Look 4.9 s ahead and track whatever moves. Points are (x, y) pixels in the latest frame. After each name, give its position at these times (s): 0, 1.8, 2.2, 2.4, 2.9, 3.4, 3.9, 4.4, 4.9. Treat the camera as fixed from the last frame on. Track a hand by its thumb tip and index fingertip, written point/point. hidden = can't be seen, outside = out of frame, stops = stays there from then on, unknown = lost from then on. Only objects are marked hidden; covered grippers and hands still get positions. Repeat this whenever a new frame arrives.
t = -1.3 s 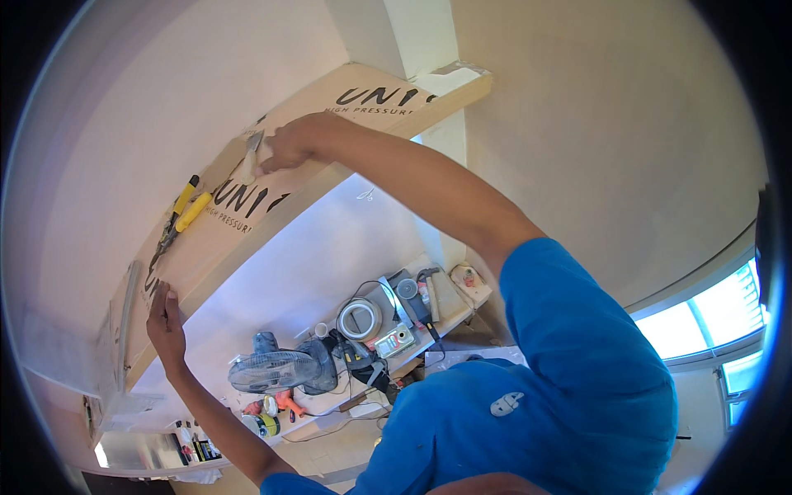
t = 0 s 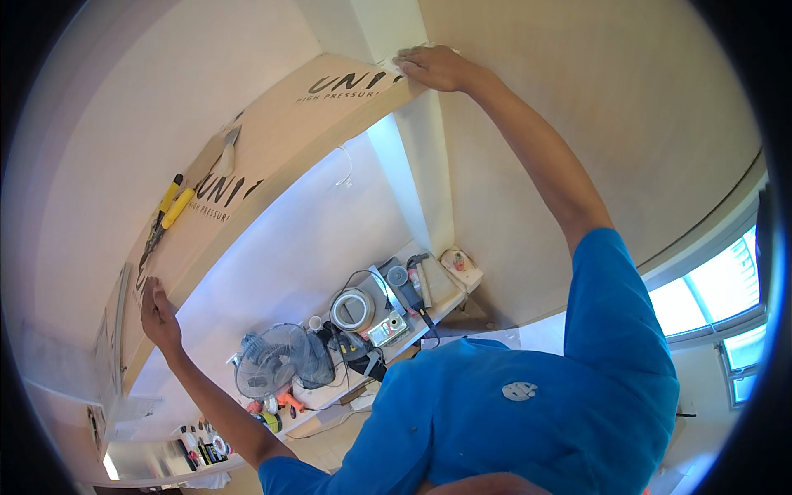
small laminate strip: (403, 62) (465, 326) (454, 319) (445, 313) (404, 353) (382, 372) (386, 387) (378, 360) (369, 397)
left hand: (154, 289)/(153, 279) (157, 274)/(153, 265) (475, 256)/(479, 240) (460, 282)/(459, 272) (408, 336)/(402, 334) (385, 385)/(379, 383) (377, 400)/(376, 396) (393, 373)/(393, 377) (401, 409)/(399, 408)
right hand: (401, 67)/(394, 58) (479, 326)/(481, 313) (471, 249)/(434, 253) (469, 269)/(439, 272) (489, 215)/(480, 193) (387, 103)/(382, 77) (392, 105)/(392, 71) (437, 95)/(423, 71) (445, 85)/(411, 52)

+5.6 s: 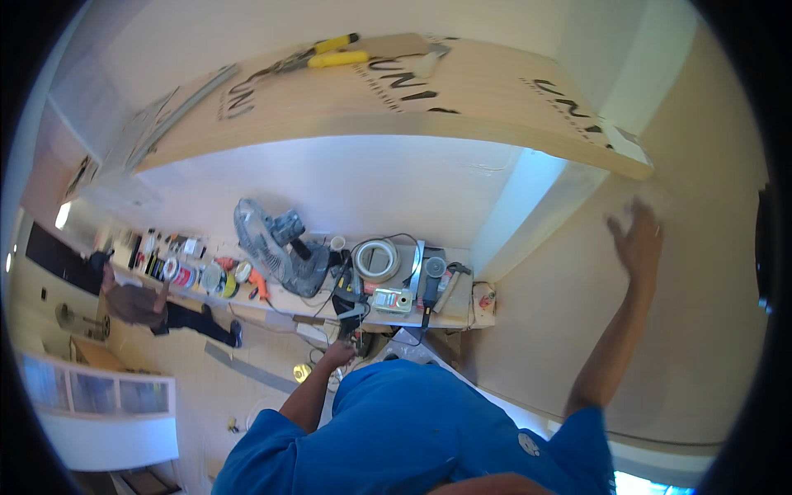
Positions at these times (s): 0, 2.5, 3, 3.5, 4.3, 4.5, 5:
glue bottle with red label: (486, 299) (486, 299) (486, 297) (492, 316) (570, 171) (634, 87) (655, 107)
right hand: (612, 223)/(633, 202) (484, 357)/(488, 353) (479, 296)/(493, 294) (495, 321)/(503, 316) (574, 300)/(594, 271) (670, 375)/(688, 371) (678, 378)/(686, 379)

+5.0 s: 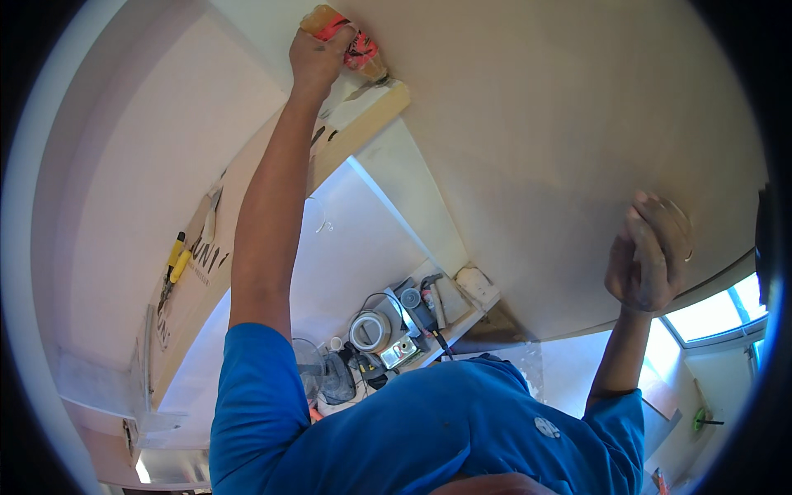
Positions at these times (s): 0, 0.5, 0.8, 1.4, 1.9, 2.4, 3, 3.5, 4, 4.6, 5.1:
glue bottle with red label: (350, 43) (357, 47) (342, 48) (344, 51) (322, 62) (316, 71) (306, 85) (306, 81) (349, 49) (299, 79) (265, 78)
left hand: (354, 28)/(344, 30) (366, 28)/(356, 28) (353, 28)/(344, 26) (353, 32)/(343, 35) (329, 42)/(326, 39) (320, 49)/(315, 50) (309, 62)/(303, 65) (319, 61)/(307, 65) (347, 33)/(341, 26) (306, 60)/(298, 56) (244, 73)/(249, 75)
right hand: (625, 215)/(627, 213) (619, 221)/(622, 217) (615, 225)/(619, 220) (615, 231)/(619, 224) (609, 235)/(619, 224) (608, 243)/(618, 228) (613, 245)/(619, 231) (607, 246)/(615, 232) (603, 246)/(615, 233) (619, 248)/(621, 231) (620, 237)/(621, 229)

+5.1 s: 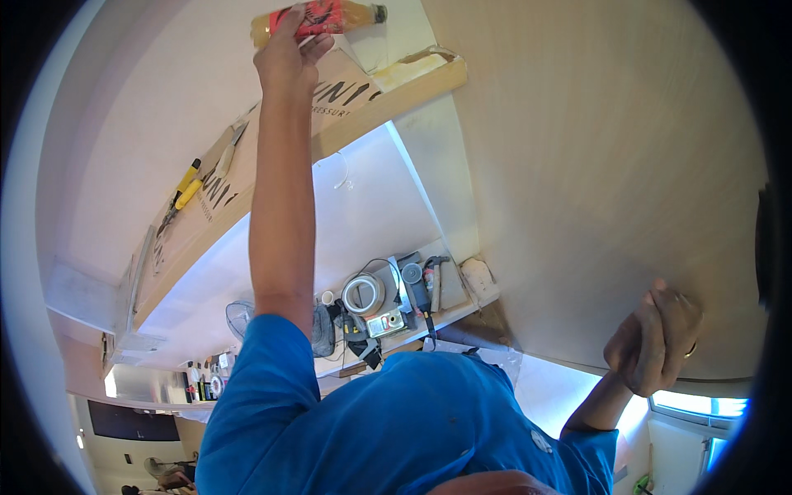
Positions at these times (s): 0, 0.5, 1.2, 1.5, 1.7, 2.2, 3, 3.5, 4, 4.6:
glue bottle with red label: (318, 19) (233, 26) (463, 302) (480, 304) (483, 285) (473, 268) stops
left hand: (296, 10)/(301, 13) (211, 6)/outside (455, 310)/(480, 314) (441, 359)/(444, 368) (398, 380)/(397, 385) (367, 425)/(365, 431) (404, 367)/(399, 371) (268, 188)/(260, 172) (288, 177)/(268, 160) (289, 175)/(269, 159)
right hand: (640, 300)/(646, 295) (654, 286)/(652, 275) (461, 326)/(483, 305) (476, 318)/(489, 311) (479, 294)/(488, 288) (469, 278)/(478, 270) (472, 324)/(478, 322) (463, 162)/(472, 110) (386, 100)/(400, 73) (379, 79)/(400, 68)

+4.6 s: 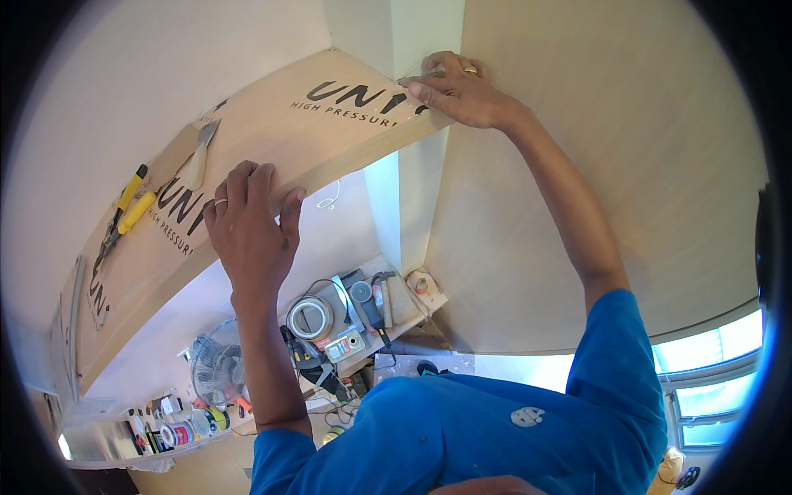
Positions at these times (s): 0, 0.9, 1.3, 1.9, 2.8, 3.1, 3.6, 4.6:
right hand: (411, 92)/(412, 83) (430, 90)/(432, 83) (450, 84)/(458, 73) (448, 80)/(441, 78) (493, 78)/(481, 80) (518, 83)/(493, 82) (520, 97)/(483, 87) (499, 115)/(439, 100)

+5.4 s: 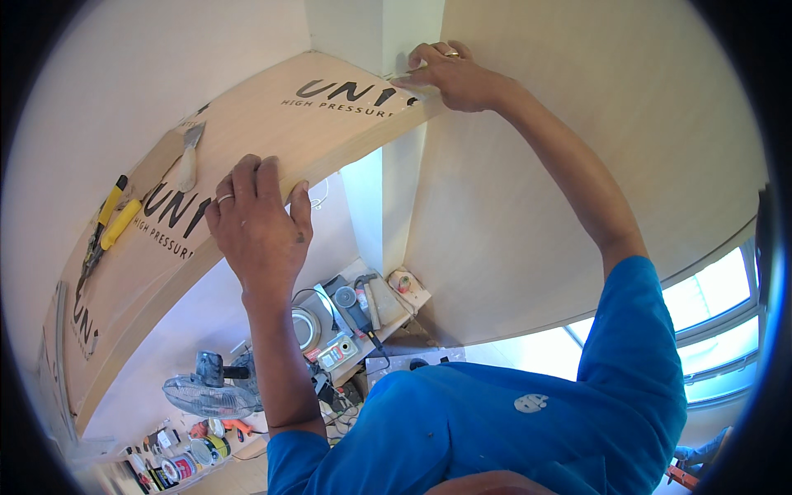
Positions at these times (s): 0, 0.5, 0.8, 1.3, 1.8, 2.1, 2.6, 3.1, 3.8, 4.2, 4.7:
right hand: (456, 87)/(400, 86) (477, 98)/(421, 94) (470, 94)/(418, 82) (490, 104)/(433, 89) (492, 95)/(457, 78) (474, 88)/(453, 75) (427, 76)/(428, 73) (405, 79)/(407, 81) (397, 84)/(395, 85) (411, 85)/(401, 85) (434, 102)/(418, 96)

